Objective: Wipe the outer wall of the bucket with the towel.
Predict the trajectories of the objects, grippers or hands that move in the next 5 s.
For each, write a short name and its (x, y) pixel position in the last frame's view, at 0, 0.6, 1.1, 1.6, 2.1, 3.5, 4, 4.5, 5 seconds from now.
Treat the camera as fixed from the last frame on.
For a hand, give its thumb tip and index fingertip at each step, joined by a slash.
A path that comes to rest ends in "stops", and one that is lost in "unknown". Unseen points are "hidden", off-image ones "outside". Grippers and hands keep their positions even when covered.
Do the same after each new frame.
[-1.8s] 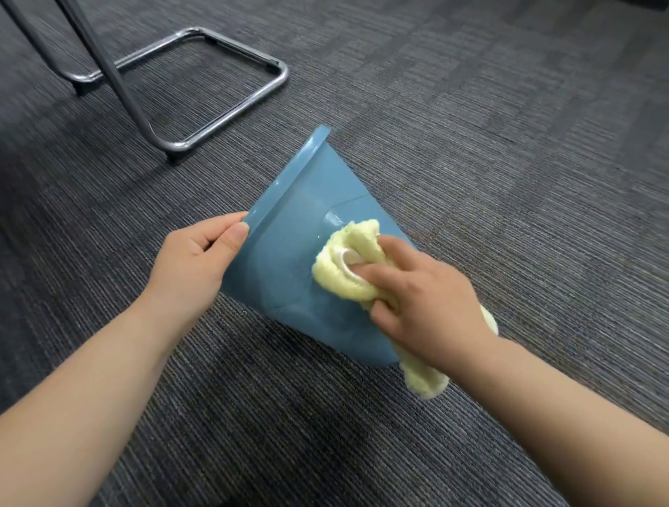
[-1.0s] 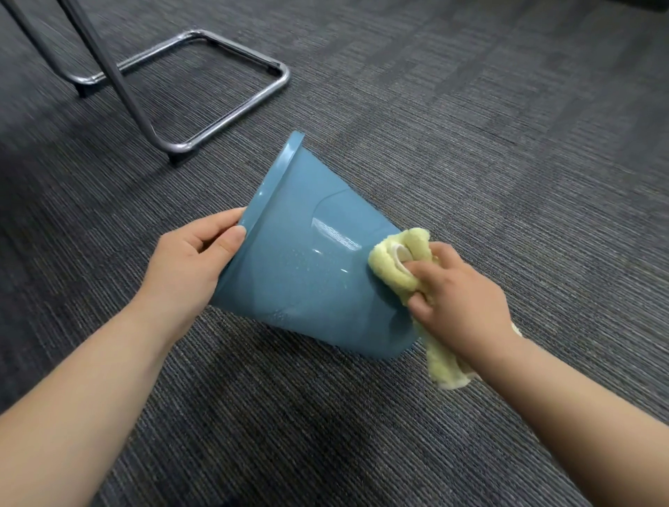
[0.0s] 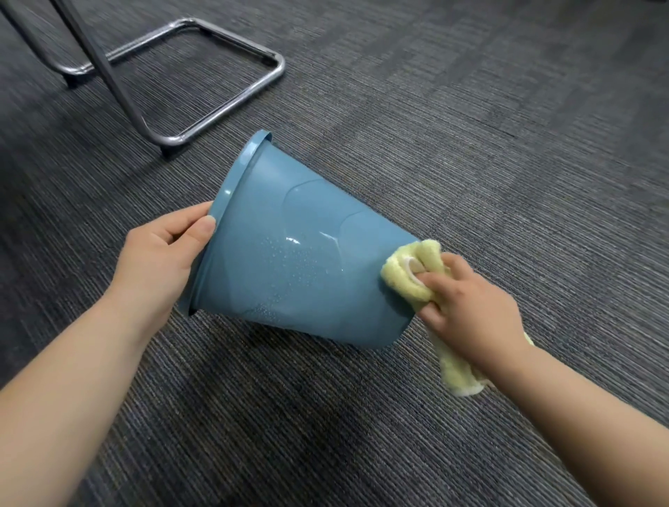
blue plastic bucket: (295, 253) (331, 240) (336, 233) (328, 228) (324, 229) (325, 238) (327, 236) (297, 246) (319, 237)
light yellow towel: (432, 303) (454, 316) (453, 259) (355, 270) (373, 269) (424, 302) (453, 306) (431, 311) (444, 316)
left hand: (216, 213)/(228, 203) (241, 257)/(248, 235) (268, 256)/(276, 232) (278, 257)/(288, 234) (274, 264)/(286, 240) (256, 252)/(264, 231) (255, 253)/(268, 235) (227, 220)/(237, 209) (216, 238)/(224, 205)
right hand: (421, 302)/(409, 276) (441, 299)/(443, 277) (447, 245)/(444, 219) (355, 302)/(338, 270) (364, 294)/(355, 259) (413, 304)/(408, 281) (445, 295)/(437, 273) (418, 298)/(413, 282) (434, 290)/(435, 282)

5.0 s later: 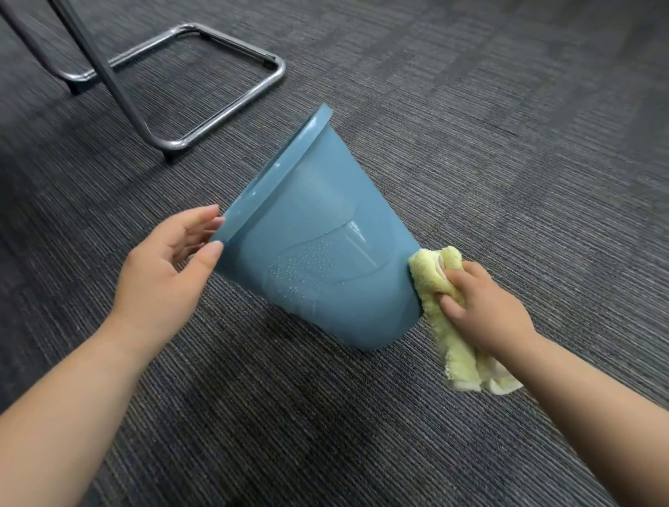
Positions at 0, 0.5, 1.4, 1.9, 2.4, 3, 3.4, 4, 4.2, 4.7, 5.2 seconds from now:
blue plastic bucket: (321, 238) (341, 229) (330, 228) (321, 227) (320, 228) (318, 230) (316, 228) (332, 225) (326, 226) (311, 246) (329, 237)
light yellow towel: (447, 316) (466, 260) (389, 252) (390, 267) (387, 285) (409, 303) (423, 303) (444, 316) (443, 321) (443, 320) (418, 235)
left hand: (220, 240)/(227, 207) (259, 239)/(271, 216) (266, 238)/(282, 220) (247, 235)/(258, 218) (237, 231)/(251, 212) (230, 226)/(245, 208) (231, 221)/(247, 207) (246, 239)/(249, 197) (230, 262)/(228, 235) (234, 235)/(236, 206) (279, 239)/(292, 210)
right hand: (437, 290)/(438, 282) (457, 245)/(453, 224) (382, 264)/(369, 236) (381, 281)/(372, 252) (382, 305)/(370, 281) (404, 324)/(392, 296) (422, 324)/(411, 300) (439, 299)/(437, 278) (436, 299)/(435, 277) (434, 296)/(431, 279) (409, 207)/(398, 194)

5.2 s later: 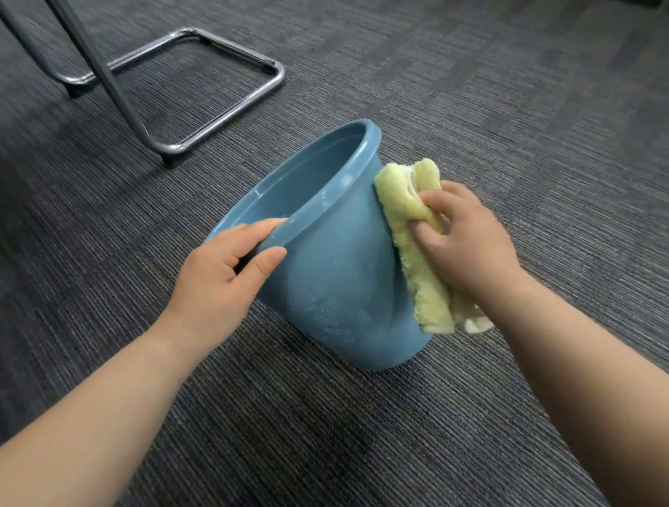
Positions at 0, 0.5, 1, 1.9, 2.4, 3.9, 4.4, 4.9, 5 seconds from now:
blue plastic bucket: (332, 246) (334, 243) (335, 245) (331, 243) (329, 241) (308, 247) (302, 245) (312, 239) (319, 237)
light yellow towel: (420, 243) (411, 240) (419, 252) (377, 283) (370, 315) (420, 313) (428, 320) (438, 320) (441, 320)
left hand: (282, 247)/(296, 218) (296, 241)/(312, 210) (292, 244)/(307, 220) (262, 231)/(268, 199) (257, 229)/(261, 198) (230, 221)/(248, 200) (229, 218)/(245, 205) (222, 268)/(218, 243) (224, 263)/(225, 251)
right hand: (411, 214)/(400, 202) (405, 217)/(390, 199) (415, 239)/(396, 216) (380, 297)/(356, 282) (375, 332)/(353, 318) (417, 333)/(408, 310) (430, 343)/(416, 319) (426, 307)/(415, 283) (429, 306)/(421, 283)

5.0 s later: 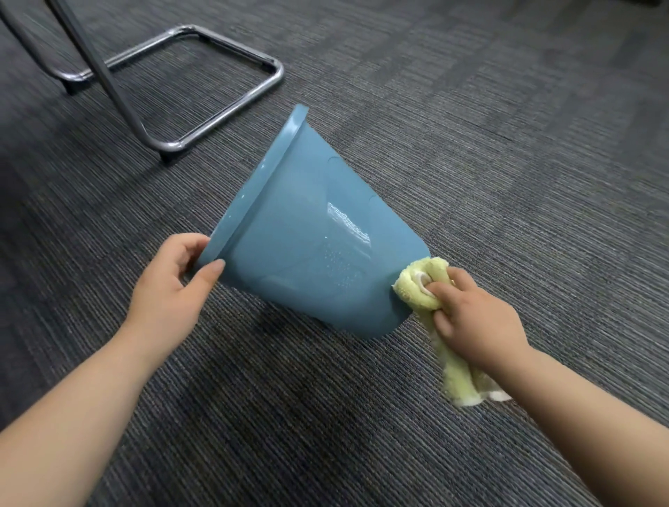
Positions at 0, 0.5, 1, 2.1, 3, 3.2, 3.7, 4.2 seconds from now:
blue plastic bucket: (316, 234) (323, 248) (335, 243) (333, 242) (333, 241) (332, 241) (333, 239) (326, 242)
light yellow towel: (439, 319) (458, 303) (405, 234) (378, 280) (384, 306) (393, 304) (378, 331) (418, 332)
left hand: (220, 261)/(221, 248) (247, 233)/(255, 211) (289, 245)/(310, 222) (273, 230)/(283, 204) (261, 225)/(269, 199) (257, 226)/(265, 197) (262, 228)/(272, 207) (256, 225)/(272, 199)
right hand: (427, 305)/(419, 281) (446, 279)/(435, 263) (398, 225)/(379, 199) (380, 291)/(357, 275) (382, 339)/(365, 306) (391, 329)/(375, 299) (374, 348)/(359, 304) (403, 316)/(398, 275)

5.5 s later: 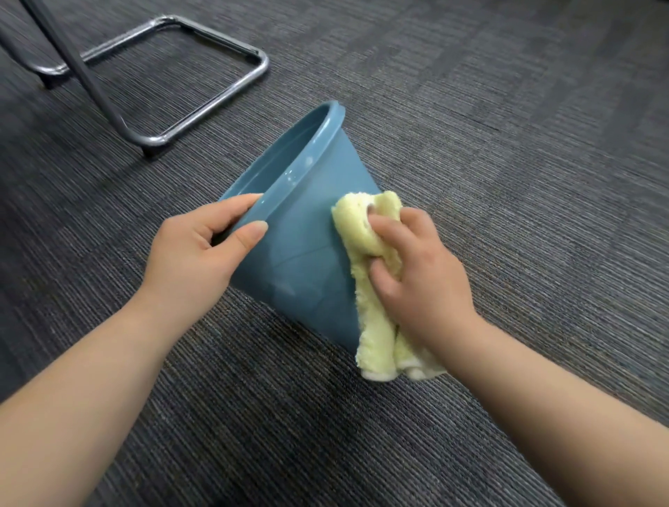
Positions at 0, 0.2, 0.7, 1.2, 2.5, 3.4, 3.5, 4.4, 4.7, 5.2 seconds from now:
blue plastic bucket: (319, 228) (304, 235) (301, 233) (305, 235) (294, 261) (308, 252) (314, 245) (318, 222) (319, 222) (325, 222)
light yellow towel: (376, 277) (396, 306) (367, 317) (429, 332) (408, 309) (433, 325) (438, 315) (383, 258) (401, 263) (418, 289)
left hand: (269, 223)/(277, 193) (233, 215)/(246, 194) (231, 209)/(244, 184) (253, 240)/(242, 182) (261, 196)/(254, 166) (205, 253)/(211, 233) (221, 236)/(223, 204) (289, 185)/(276, 134) (276, 181)/(270, 137) (281, 185)/(267, 136)
right hand: (368, 257)/(357, 218) (389, 285)/(381, 247) (363, 353)/(344, 308) (416, 316)/(411, 285) (399, 274)/(393, 242) (427, 288)/(420, 264) (433, 279)/(422, 261) (372, 271)/(360, 232) (394, 261)/(381, 229) (411, 280)/(401, 249)

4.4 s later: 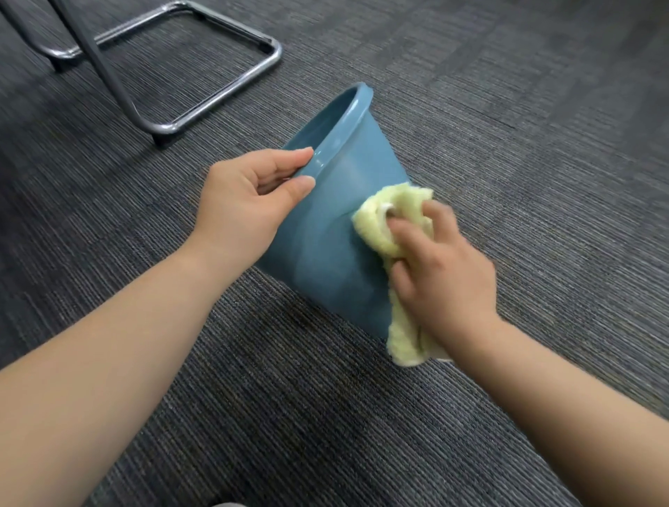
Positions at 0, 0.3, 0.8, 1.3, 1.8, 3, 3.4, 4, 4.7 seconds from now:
blue plastic bucket: (340, 217) (340, 217) (346, 218) (354, 212) (352, 235) (328, 227) (325, 230) (349, 225) (341, 223)
light yellow towel: (402, 256) (419, 262) (435, 289) (466, 310) (474, 306) (416, 277) (429, 296) (459, 294) (356, 242)
left hand: (312, 178)/(301, 125) (298, 173)/(294, 128) (303, 178)/(292, 126) (266, 247)/(261, 203) (276, 206)/(275, 186) (267, 208)/(267, 150) (262, 209)/(255, 189) (283, 236)/(274, 211) (289, 201)/(296, 156)
right hand: (391, 269)/(379, 229) (413, 259)/(400, 226) (428, 280)/(418, 247) (460, 275)/(462, 245) (469, 270)/(466, 240) (410, 255)/(401, 229) (425, 267)/(425, 235) (455, 261)/(455, 230) (352, 262)/(327, 243)

